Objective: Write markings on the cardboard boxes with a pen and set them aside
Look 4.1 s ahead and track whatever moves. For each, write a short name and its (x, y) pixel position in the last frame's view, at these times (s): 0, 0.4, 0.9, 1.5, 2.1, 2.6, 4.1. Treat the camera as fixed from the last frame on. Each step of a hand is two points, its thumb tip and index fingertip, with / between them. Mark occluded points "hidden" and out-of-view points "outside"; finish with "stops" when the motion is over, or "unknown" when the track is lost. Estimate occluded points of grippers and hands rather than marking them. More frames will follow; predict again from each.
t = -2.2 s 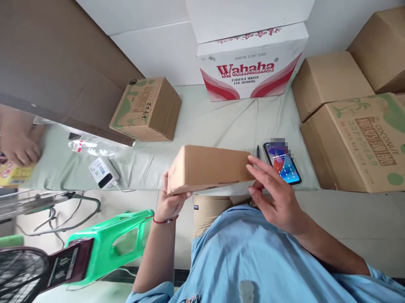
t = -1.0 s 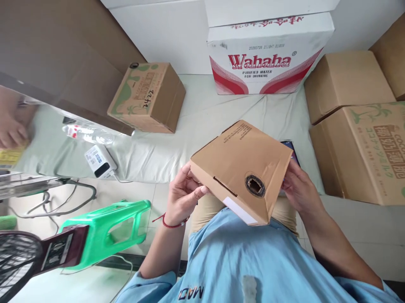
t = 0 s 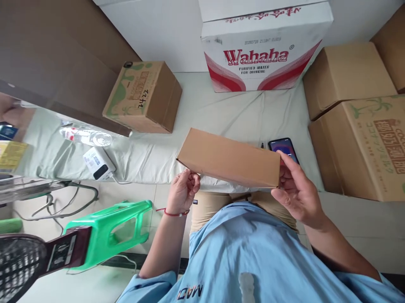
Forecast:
flat brown cardboard box with a round hole: (228, 160) (232, 174) (241, 160) (226, 164) (223, 159) (224, 158) (233, 145)
black and clear pen: (262, 146) (262, 146) (262, 146) (262, 146) (262, 146) (264, 153) (254, 144)
left hand: (194, 164)/(193, 177) (198, 162)/(195, 180) (203, 171)/(203, 197) (171, 192)/(185, 210) (197, 181)/(192, 169) (217, 186)/(196, 161) (230, 173)/(212, 147)
right hand: (270, 191)/(275, 150) (264, 195)/(275, 152) (278, 166)/(271, 149) (263, 183)/(266, 153) (264, 161)/(264, 154) (265, 166)/(263, 153) (230, 138)/(236, 144)

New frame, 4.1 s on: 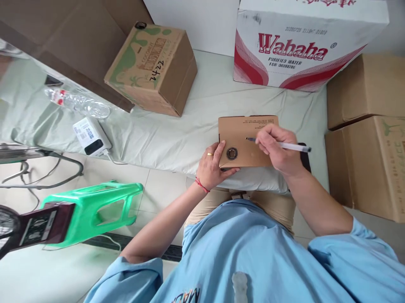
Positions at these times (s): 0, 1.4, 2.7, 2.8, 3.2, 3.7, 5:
flat brown cardboard box with a round hole: (247, 141) (251, 141) (251, 141) (252, 141) (251, 141) (251, 140) (236, 159)
black and clear pen: (282, 145) (258, 150) (254, 158) (256, 158) (257, 154) (257, 158) (279, 155)
left hand: (239, 170)/(225, 140) (239, 171)/(226, 142) (240, 169)/(227, 142) (240, 169)/(226, 142) (240, 170)/(226, 142) (240, 169)/(227, 142) (209, 159)/(208, 168)
right hand: (260, 135)/(259, 142) (244, 149)/(242, 150) (237, 157)/(237, 160) (238, 158)/(239, 162) (243, 151)/(241, 154) (241, 158)/(242, 163) (261, 159)/(266, 156)

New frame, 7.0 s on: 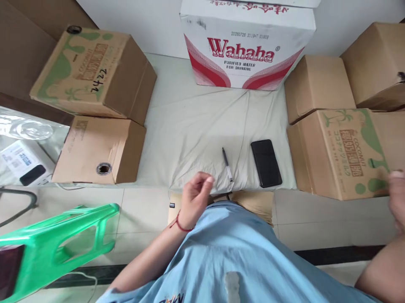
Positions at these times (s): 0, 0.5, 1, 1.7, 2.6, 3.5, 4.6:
black smartphone: (266, 163) (266, 163) (266, 163) (268, 163) (316, 168) stops
green-printed coconut cardboard box: (328, 154) (329, 154) (342, 162) (164, 120) (160, 150) (242, 151) (239, 148)
left hand: (214, 178)/(212, 186) (295, 166)/(280, 164) (345, 202)/(304, 163) (161, 192)/(146, 159) (143, 204)/(143, 175) (182, 154)/(184, 148) unknown

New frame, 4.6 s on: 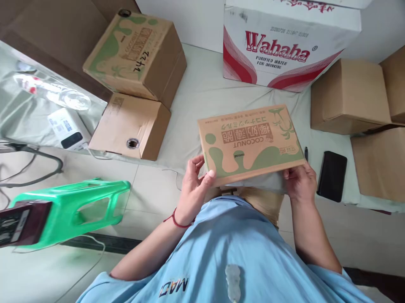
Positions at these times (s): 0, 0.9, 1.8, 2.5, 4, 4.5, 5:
green-printed coconut cardboard box: (251, 146) (236, 133) (260, 153) (257, 132) (225, 128) (232, 135) (256, 143)
right hand: (290, 161)/(290, 166) (280, 189)/(287, 173) (302, 177)/(304, 160) (289, 169)/(290, 156) (270, 187)/(272, 163) (279, 186)/(293, 156) (313, 171)/(308, 151)

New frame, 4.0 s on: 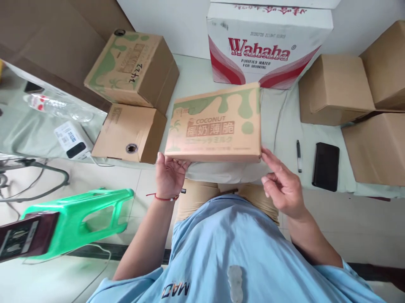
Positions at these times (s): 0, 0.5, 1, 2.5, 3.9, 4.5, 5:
black and clear pen: (299, 157) (299, 157) hidden hidden (256, 10) outside outside
green-printed coconut cardboard box: (215, 126) (221, 132) (243, 137) (271, 122) (256, 119) stops
left hand: (155, 149)/(174, 152) (131, 162)/(169, 156) (165, 161)/(182, 146) (254, 172)/(271, 163) (262, 160)/(256, 149) stops
right hand: (262, 179)/(260, 154) (269, 177)/(278, 146) (298, 159)/(294, 142) unknown

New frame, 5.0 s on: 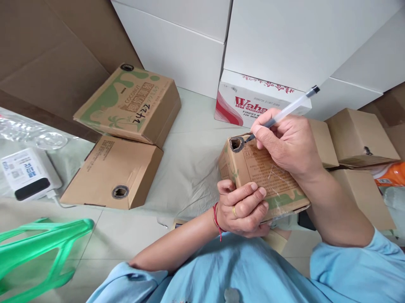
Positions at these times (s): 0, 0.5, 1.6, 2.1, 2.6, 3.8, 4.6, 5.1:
black and clear pen: (282, 114) (276, 120) (275, 130) (333, 147) (264, 165) (232, 169) (339, 160) (307, 190)
green-printed coconut cardboard box: (262, 178) (261, 179) (260, 179) (230, 181) hidden (196, 135) (176, 130) (176, 130)
small plain brown cardboard box: (323, 143) (323, 143) (323, 143) (323, 143) (323, 143) (323, 143) (313, 144) (300, 154)
left hand: (269, 222)/(264, 213) (268, 223)/(264, 213) (271, 224)/(267, 212) (210, 232)/(209, 214) unknown
right hand: (250, 128)/(255, 139) (243, 130)/(243, 136) (239, 140)/(241, 144) (314, 135)/(306, 135) (256, 162)/(252, 158) (220, 174)/(225, 168) (325, 152)/(342, 161) (299, 177)/(306, 180)

